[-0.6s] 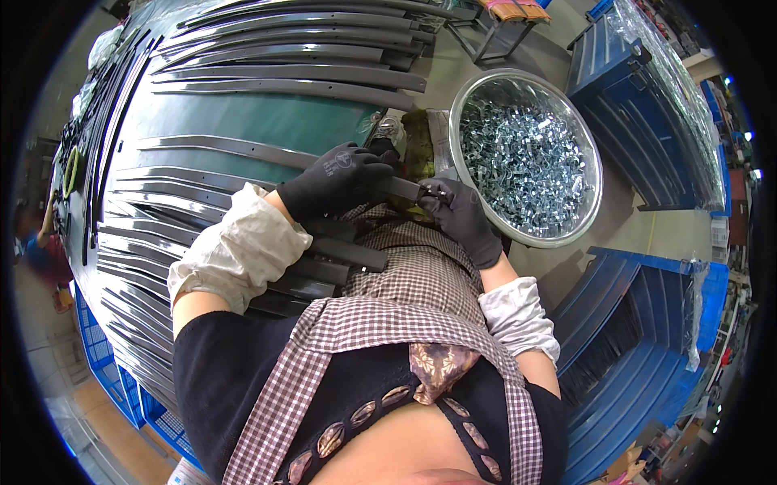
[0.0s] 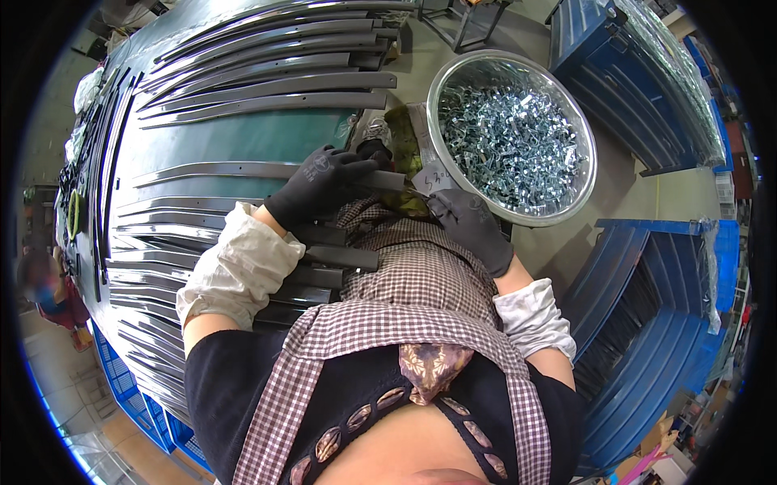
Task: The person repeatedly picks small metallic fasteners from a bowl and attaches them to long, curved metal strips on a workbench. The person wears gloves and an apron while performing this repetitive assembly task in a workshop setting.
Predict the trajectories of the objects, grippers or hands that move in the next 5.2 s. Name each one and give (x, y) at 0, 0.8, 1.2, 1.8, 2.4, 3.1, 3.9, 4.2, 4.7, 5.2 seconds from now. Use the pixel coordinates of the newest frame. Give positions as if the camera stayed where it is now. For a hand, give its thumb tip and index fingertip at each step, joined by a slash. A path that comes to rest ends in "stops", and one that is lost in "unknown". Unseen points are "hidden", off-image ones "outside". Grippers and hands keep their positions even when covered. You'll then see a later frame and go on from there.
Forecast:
long curved dark metal strip: (267, 170) (268, 172) (207, 254) hidden hidden hidden hidden hidden hidden hidden
long curved dark metal strip: (263, 103) (263, 103) (263, 103) (258, 114) (268, 144) (269, 158) (269, 158) (267, 157) (271, 162) (274, 162)
small shiny metal fastener: hidden hidden hidden hidden (544, 152) (413, 202) (409, 222) (438, 215) (410, 195) hidden
left hand: (362, 193)/(376, 165) (371, 195)/(392, 169) (318, 277)/(332, 245) (318, 127)/(328, 105) (342, 158)/(335, 142) (415, 229)/(421, 200) (382, 243)/(401, 235) (368, 207)/(387, 181) (369, 203)/(383, 177) (368, 200)/(384, 173)
right hand: (432, 206)/(434, 198) (475, 183)/(483, 177) (509, 150)/(524, 129) (525, 151)/(529, 145) (535, 152)/(536, 155) (416, 218)/(408, 213) (407, 251)/(409, 216) (415, 230)/(422, 201) (404, 207)/(402, 186) (429, 212)/(432, 205)

